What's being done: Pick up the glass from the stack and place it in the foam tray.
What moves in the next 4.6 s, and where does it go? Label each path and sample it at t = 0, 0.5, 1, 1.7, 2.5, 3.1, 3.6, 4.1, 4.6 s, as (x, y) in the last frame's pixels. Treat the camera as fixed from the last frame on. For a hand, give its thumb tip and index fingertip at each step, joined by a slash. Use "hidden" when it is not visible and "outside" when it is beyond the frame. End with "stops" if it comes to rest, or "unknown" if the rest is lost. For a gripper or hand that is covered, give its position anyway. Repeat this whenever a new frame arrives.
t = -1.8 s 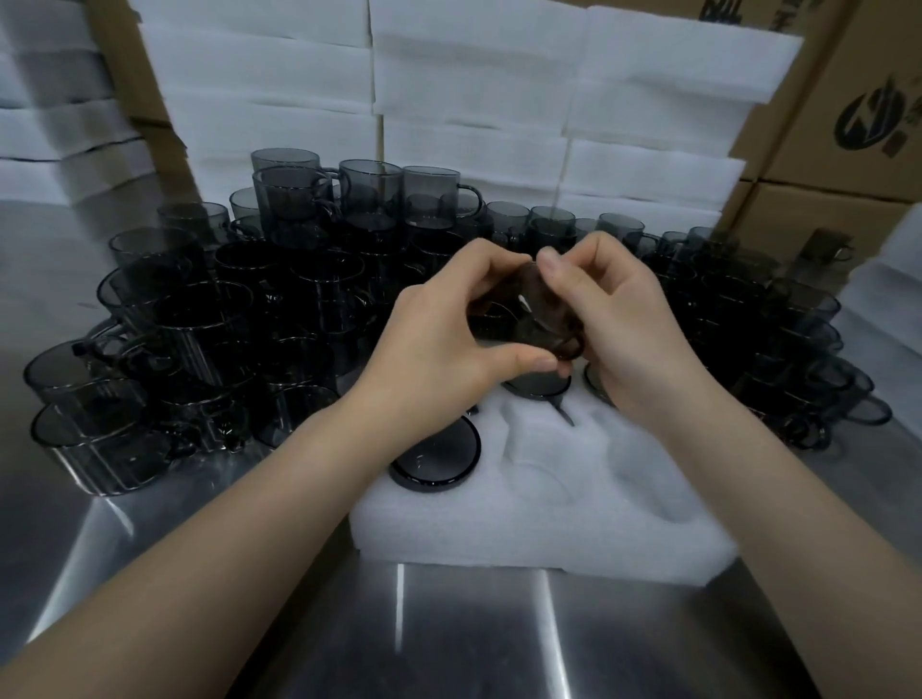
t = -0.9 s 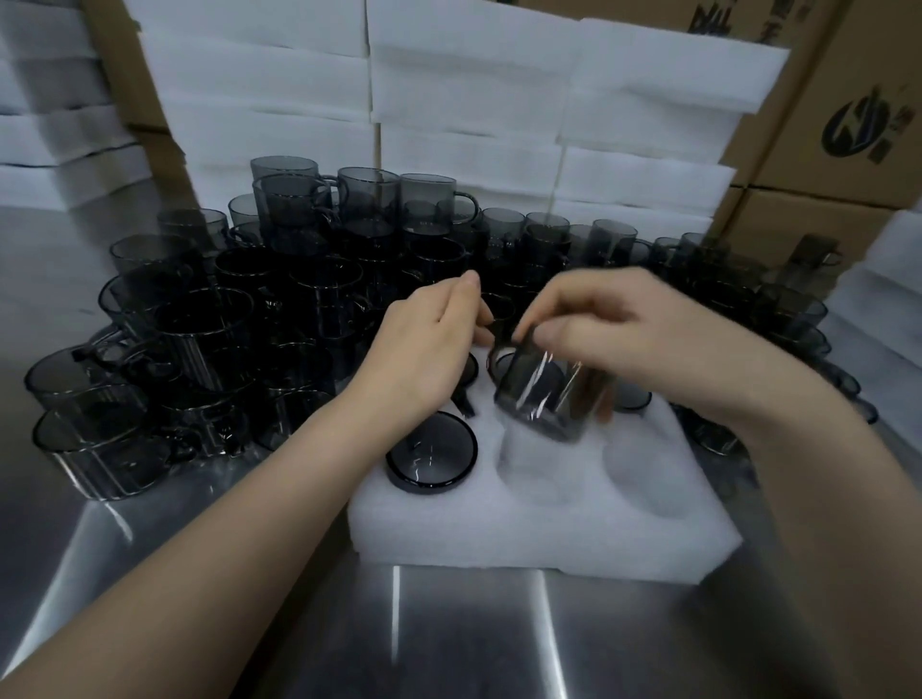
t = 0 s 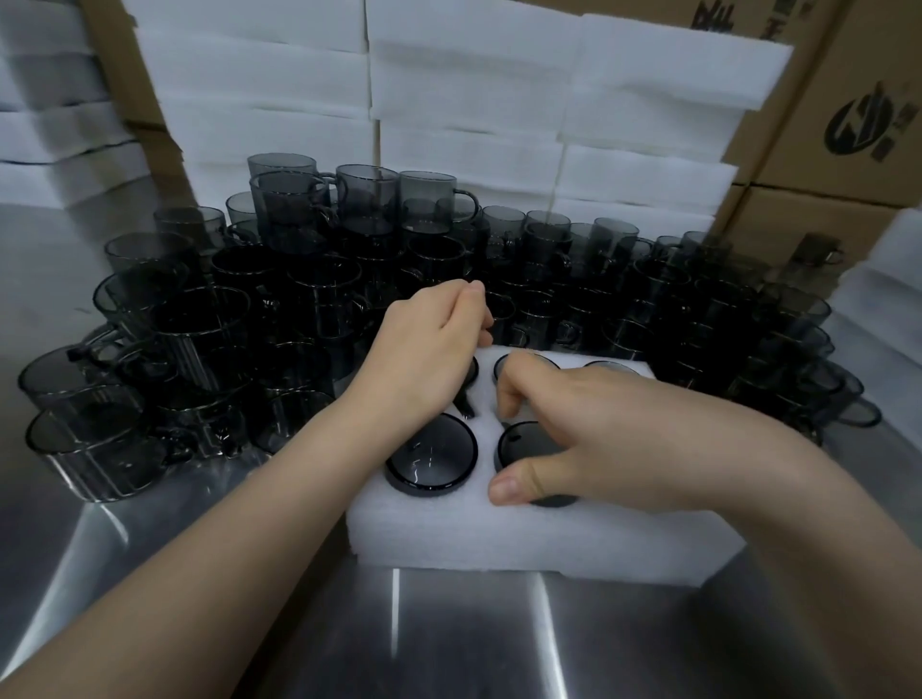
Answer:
smoky glass mug: hidden hidden (480, 264) (491, 256) (500, 318) (493, 296) (505, 327) (466, 282) (465, 263)
left hand: (474, 279)/(494, 327) (496, 339)/(505, 353) (495, 336)/(502, 352) (483, 309)/(454, 255) (519, 368)/(521, 274) (520, 352)/(503, 276) (532, 374)/(522, 291) (523, 334)/(463, 254) (517, 285)/(475, 226)
right hand: (476, 496)/(500, 426) (485, 271)/(466, 252) (466, 271)/(451, 266) (509, 249)/(512, 254) (480, 300)/(514, 279) (528, 301)/(495, 258) (485, 271)/(519, 283) (502, 280)/(506, 320) (526, 262)/(512, 300)

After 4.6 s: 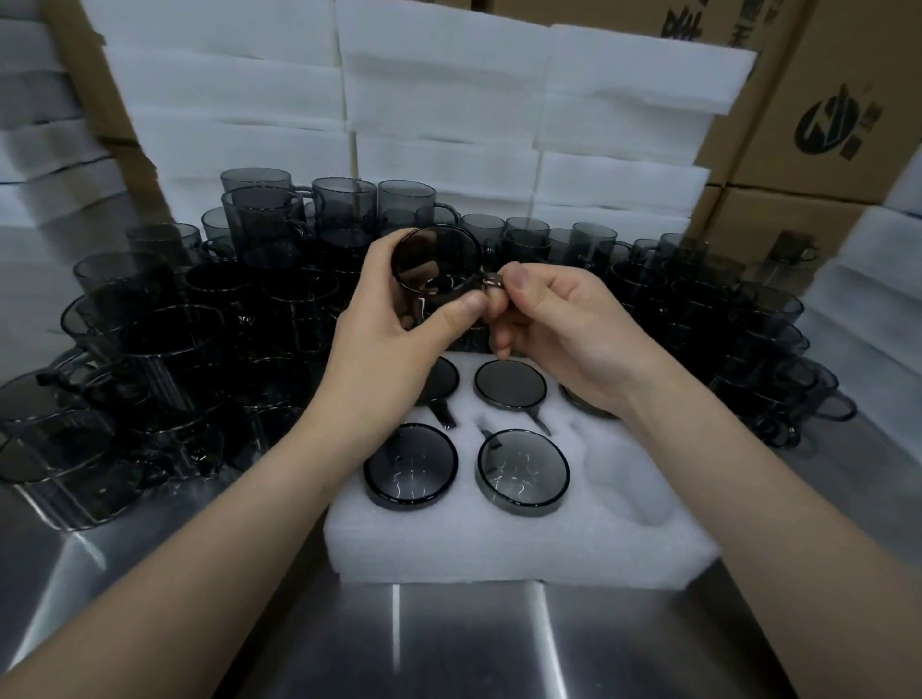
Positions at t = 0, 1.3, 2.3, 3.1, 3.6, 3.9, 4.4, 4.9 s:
smoky glass mug: (438, 274) (474, 293) (487, 296) (504, 312) (501, 313) (518, 330) (519, 339) (480, 302)
left hand: (490, 295)/(447, 237) (478, 311)/(477, 226) (527, 357)/(487, 240) (489, 356)/(501, 216) (519, 354)/(495, 240) (513, 379)/(534, 264) (511, 393)/(544, 293) (527, 351)/(475, 255)
right hand: (500, 271)/(487, 309) (480, 268)/(458, 247) (507, 262)/(466, 254) (496, 257)/(441, 279) (502, 277)/(504, 278) (499, 280)/(495, 278) (498, 292)/(495, 252) (504, 257)/(448, 256)

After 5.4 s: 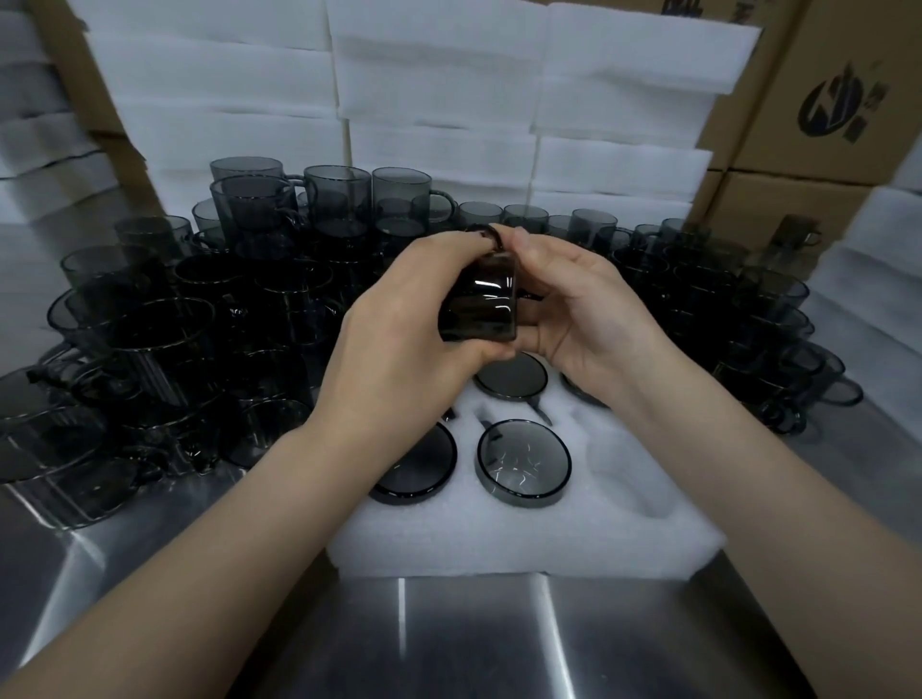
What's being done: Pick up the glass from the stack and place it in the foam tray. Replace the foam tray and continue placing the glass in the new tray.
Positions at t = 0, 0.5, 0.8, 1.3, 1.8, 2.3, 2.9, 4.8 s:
smoky glass mug: (478, 293) (450, 271) (474, 283) (454, 280) (473, 263) (584, 324) (622, 435) hidden
left hand: (511, 348)/(490, 236) (491, 299)/(440, 216) (519, 322)/(478, 233) (495, 313)/(456, 221) (492, 318)/(445, 214) (528, 368)/(509, 282) (480, 356)/(479, 342) unknown
right hand: (511, 239)/(477, 237) (489, 277)/(452, 243) (489, 257)/(489, 273) (476, 245)/(462, 244) (512, 255)/(468, 232) (550, 365)/(522, 279) (591, 450)/(546, 383) unknown

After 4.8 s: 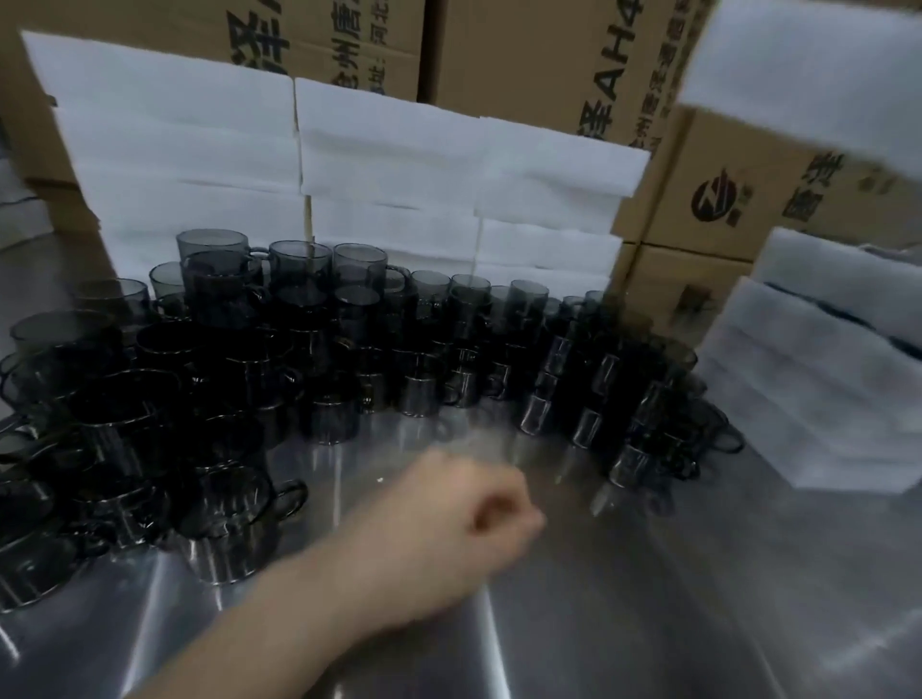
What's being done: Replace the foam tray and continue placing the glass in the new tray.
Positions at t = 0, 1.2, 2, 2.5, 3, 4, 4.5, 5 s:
smoky glass mug: hidden hidden hidden hidden hidden (521, 318) (453, 365) (464, 390)
white foam tray: (562, 156) (562, 156) hidden hidden hidden (475, 544) stops

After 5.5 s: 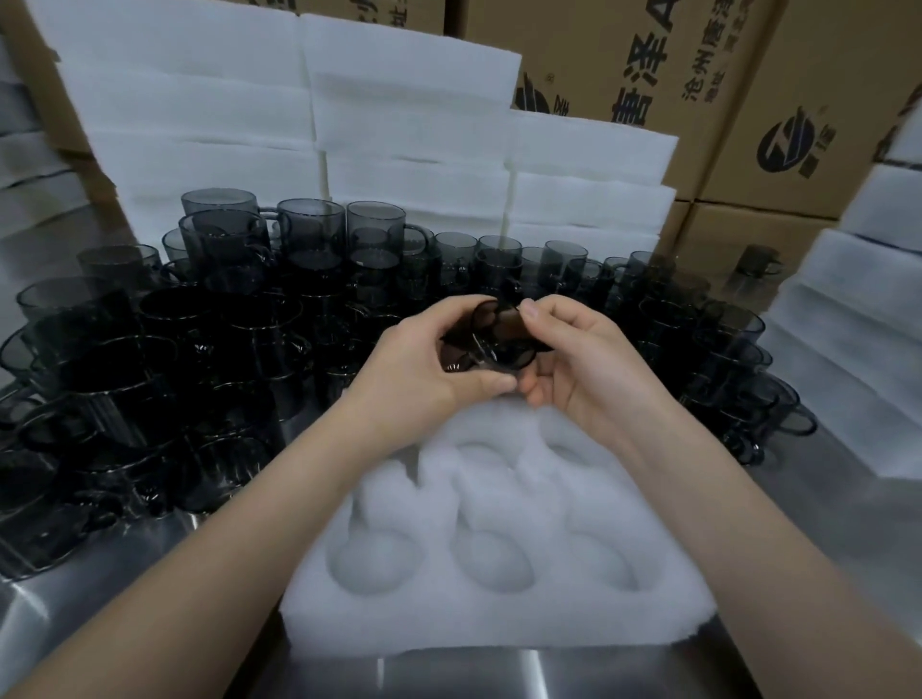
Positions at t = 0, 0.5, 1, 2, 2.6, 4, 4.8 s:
smoky glass mug: (490, 340) (493, 348) (485, 332) (491, 356) (484, 363) (508, 341) (531, 379)
left hand: (510, 383)/(506, 306) (526, 384)/(508, 316) (525, 362)/(482, 300) (537, 411)/(500, 333) (532, 405)/(505, 332) (486, 395)/(491, 326) (538, 419)/(542, 314)
right hand: (515, 309)/(518, 328) (474, 337)/(512, 325) (517, 310)/(485, 294) (513, 296)/(500, 311) (502, 306)/(516, 325) (527, 284)/(482, 298) (509, 306)/(485, 316)

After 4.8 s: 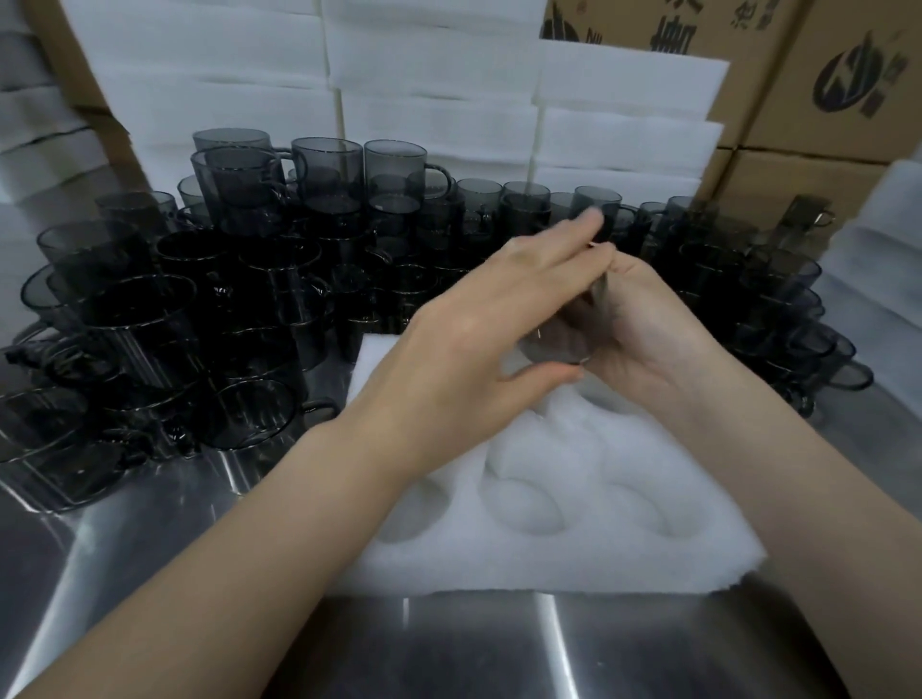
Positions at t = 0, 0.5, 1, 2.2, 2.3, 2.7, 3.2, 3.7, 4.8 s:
smoky glass mug: (565, 320) (535, 283) (541, 297) (503, 282) (511, 296) (503, 282) (525, 287) (523, 282) (527, 262)
left hand: (572, 361)/(580, 245) (571, 339)/(523, 185) (524, 351)/(558, 209) (549, 319)/(520, 206) (562, 337)/(532, 219) (573, 332)/(518, 206) (575, 337)/(530, 211) (545, 328)/(542, 206) (548, 317)/(525, 199)
right hand: (541, 244)/(515, 253) (541, 229)/(492, 247) (544, 243)/(525, 260) (579, 220)/(562, 277) (570, 206)/(576, 296) (525, 252)/(529, 251) (542, 226)/(498, 267) (537, 223)/(480, 247) (567, 199)/(477, 233)

